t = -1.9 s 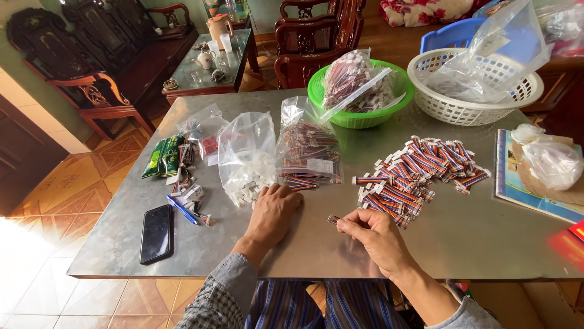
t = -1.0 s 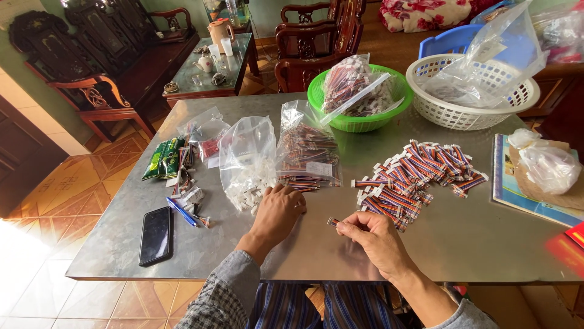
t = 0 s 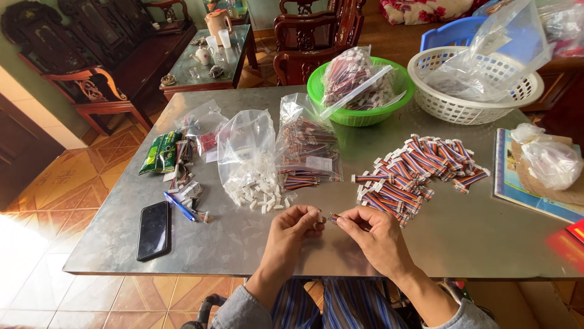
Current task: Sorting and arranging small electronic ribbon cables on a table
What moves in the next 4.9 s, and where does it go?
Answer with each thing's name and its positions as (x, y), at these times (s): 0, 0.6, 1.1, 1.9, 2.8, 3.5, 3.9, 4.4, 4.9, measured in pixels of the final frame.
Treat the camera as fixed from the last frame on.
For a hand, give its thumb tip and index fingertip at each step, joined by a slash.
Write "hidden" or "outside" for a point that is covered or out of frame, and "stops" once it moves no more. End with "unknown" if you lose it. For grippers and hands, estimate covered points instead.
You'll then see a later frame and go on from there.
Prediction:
multicolored ribbon cable: (337, 218) (331, 225) (333, 231) (330, 232) (332, 230) (327, 233) (325, 229) (372, 212) (373, 216)
small white connector: (322, 218) (322, 223) (325, 228) (322, 230) (322, 228) (323, 230) (321, 226) (358, 211) (362, 214)
left hand: (316, 213)/(319, 216) (317, 218)/(323, 218) (321, 225)/(326, 225) (320, 231)/(325, 225) (318, 226)/(325, 222) (322, 232)/(326, 238) (319, 225)/(321, 236) (286, 184)/(285, 186) (315, 190)/(306, 180)
right hand: (339, 220)/(337, 226) (332, 228)/(331, 232) (334, 230)/(341, 243) (332, 232)/(331, 241) (329, 232)/(333, 243) (326, 235)/(326, 246) (322, 234)/(327, 246) (362, 213)/(369, 215) (368, 213)/(374, 215)

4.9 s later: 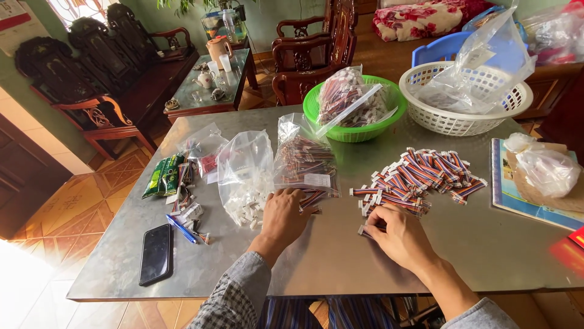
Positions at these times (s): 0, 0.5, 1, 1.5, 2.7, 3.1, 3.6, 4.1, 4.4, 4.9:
multicolored ribbon cable: (372, 232) (373, 231) hidden hidden (380, 246) stops
multicolored ribbon cable: hidden (315, 207) (319, 199) (342, 228) (333, 249) (330, 272) (336, 284) (317, 272) (333, 245) (331, 244)
small white connector: hidden (297, 253) (297, 253) (297, 253) (297, 253) (297, 253) (297, 253) (297, 253) (300, 249) (305, 242)
left hand: (315, 208)/(306, 198) (309, 208)/(309, 208) (321, 211)/(311, 213) (334, 251)/(335, 250) (333, 264)/(330, 269) (326, 252)/(322, 247) (325, 259)/(319, 262) (312, 265)/(311, 274) (309, 253)/(286, 249) (305, 244)/(308, 240)
right hand: (368, 229)/(375, 231) (368, 230)/(373, 229) (346, 227)/(351, 232) (334, 236)/(339, 242) (327, 247)/(327, 250) (320, 259)/(319, 265) (319, 267)/(330, 279) (313, 271)/(311, 279) (332, 246)/(334, 256) (332, 246)/(336, 257)

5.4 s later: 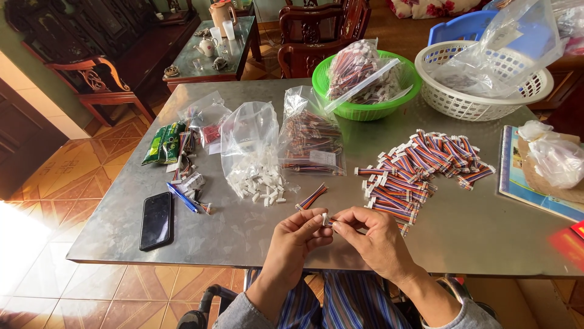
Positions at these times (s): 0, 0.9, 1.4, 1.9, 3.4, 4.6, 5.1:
multicolored ribbon cable: (334, 222) (337, 230) (337, 229) (336, 230) (328, 231) (343, 220) (375, 201)
small white connector: (325, 218) (328, 227) (329, 228) (328, 227) (324, 227) (334, 217) (362, 197)
left hand: (321, 218)/(325, 213) (324, 230)/(329, 223) (324, 227)/(330, 221) (325, 228)/(330, 221) (319, 222)/(322, 232) (316, 217)/(315, 217) (301, 207)/(306, 199)
right hand: (337, 224)/(334, 231) (338, 230)/(342, 242) (335, 228)/(336, 238) (334, 228)/(341, 241) (328, 230)/(328, 237) (336, 224)/(338, 234) (367, 206)/(375, 197)

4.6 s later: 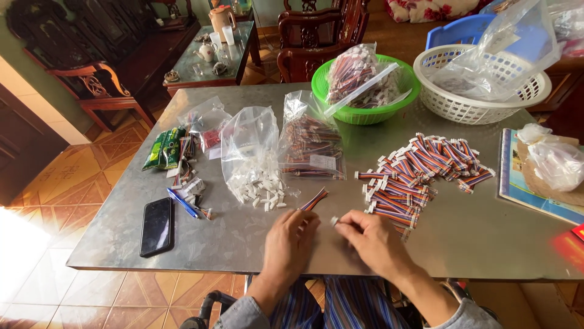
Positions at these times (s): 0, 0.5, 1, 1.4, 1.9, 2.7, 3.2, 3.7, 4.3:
multicolored ribbon cable: (343, 224) (375, 205) (377, 216) stops
multicolored ribbon cable: (314, 200) (312, 202) (338, 211) (336, 235) (329, 259) (335, 256) (322, 237) (322, 235) (324, 229)
small white connector: (334, 221) (362, 201) (358, 204) stops
left hand: (316, 222)/(315, 221) (301, 211)/(307, 203) (336, 228)/(326, 210) (337, 257)/(331, 228) (329, 237)/(325, 239) (331, 233)/(326, 232) (319, 226)/(317, 231) (320, 226)/(318, 229) (320, 228)/(318, 219)
right hand: (336, 228)/(339, 238) (368, 209)/(375, 200) (328, 228)/(329, 232) (329, 229)/(330, 229) (320, 243)/(324, 253) (329, 241)/(339, 252) (323, 234)/(320, 243) (322, 232)/(328, 243) (327, 233)/(324, 237)

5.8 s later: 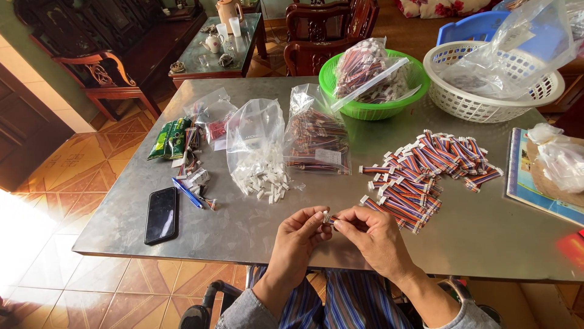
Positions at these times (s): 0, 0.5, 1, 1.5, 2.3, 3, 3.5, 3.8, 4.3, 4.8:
multicolored ribbon cable: (334, 220) (336, 222) (337, 225) (334, 226) (338, 227) (340, 224) (339, 226) (345, 226) (337, 222) (332, 226)
left hand: (322, 215)/(327, 211) (324, 217)/(330, 213) (326, 220)/(331, 219) (326, 222)/(329, 221) (326, 226)/(328, 217) (327, 224)/(329, 218) (328, 225)/(331, 221) (326, 223)/(331, 219) (325, 217)/(331, 224) (328, 221)/(332, 229)
right hand: (337, 222)/(333, 226) (338, 224)/(339, 235) (336, 225)/(338, 238) (333, 227)/(339, 243) (338, 228)/(343, 241) (338, 226)/(339, 231) (336, 227)/(336, 236) (336, 230)/(339, 237) (330, 227)/(333, 236) (330, 226)/(331, 235)

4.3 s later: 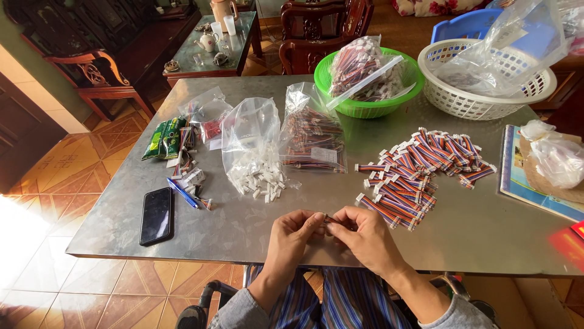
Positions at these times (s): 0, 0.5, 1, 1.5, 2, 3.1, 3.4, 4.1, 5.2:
multicolored ribbon cable: (334, 220) (329, 223) (330, 223) (343, 216) (391, 188) stops
small white connector: (327, 218) (328, 220) (327, 220) (354, 203) (378, 188) (382, 181) stops
clear bag of ribbon cables: (312, 133) (312, 133) (312, 133) (312, 133) (312, 133) (323, 146) (326, 146) (335, 125) (322, 126)
left hand: (322, 215)/(328, 222) (325, 219)/(329, 226) (322, 214)/(324, 229) (338, 212)/(334, 222) (309, 148)/(313, 149) (320, 115)/(304, 112) (310, 101)/(306, 104) (328, 44)/(335, 55) (360, 189)/(354, 194)
right hand: (327, 225)/(330, 234) (327, 224)/(328, 233) (327, 226)/(334, 237) (340, 219)/(344, 232) (382, 193)/(390, 205) (390, 187)/(387, 189) (386, 189)/(385, 187) (387, 192)/(387, 194) (383, 189)/(387, 193)

